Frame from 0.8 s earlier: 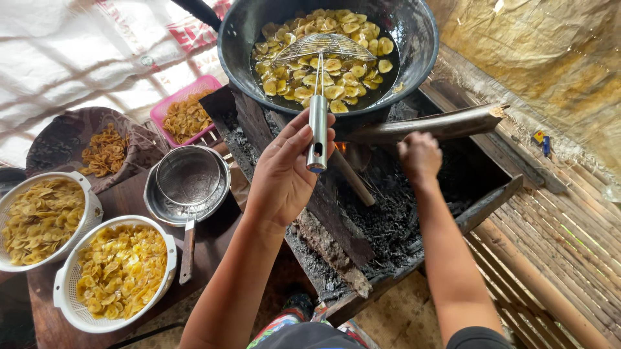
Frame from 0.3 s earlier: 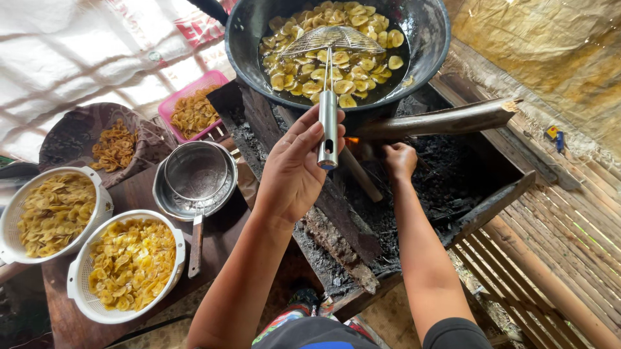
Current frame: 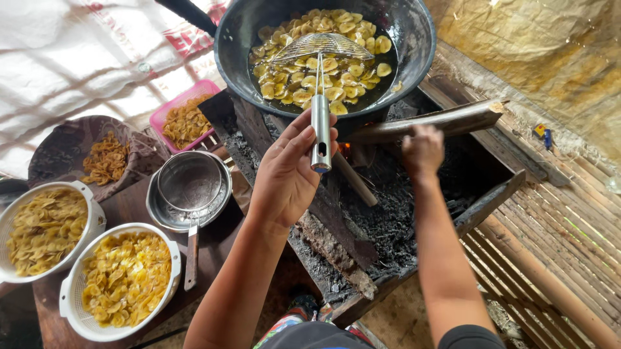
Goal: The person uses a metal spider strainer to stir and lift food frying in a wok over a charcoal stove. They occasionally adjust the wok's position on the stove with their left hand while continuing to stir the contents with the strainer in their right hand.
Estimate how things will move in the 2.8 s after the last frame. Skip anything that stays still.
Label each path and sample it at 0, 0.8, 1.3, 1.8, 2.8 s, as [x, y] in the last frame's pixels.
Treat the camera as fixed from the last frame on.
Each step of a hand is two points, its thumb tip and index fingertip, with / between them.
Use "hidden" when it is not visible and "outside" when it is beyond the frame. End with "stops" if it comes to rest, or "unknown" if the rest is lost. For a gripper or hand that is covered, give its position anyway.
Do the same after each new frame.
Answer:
long thick bamboo firewood piece: [425, 124] [455, 149] [449, 130] [444, 130] [430, 124]
left hand: [307, 126]/[320, 106] [315, 125]/[326, 105] [317, 126]/[327, 106] [320, 122]/[330, 102] [323, 121]/[330, 100]
right hand: [403, 141]/[410, 128] [426, 157]/[440, 128] [420, 149]/[431, 115] [418, 153]/[426, 113] [417, 139]/[414, 107]

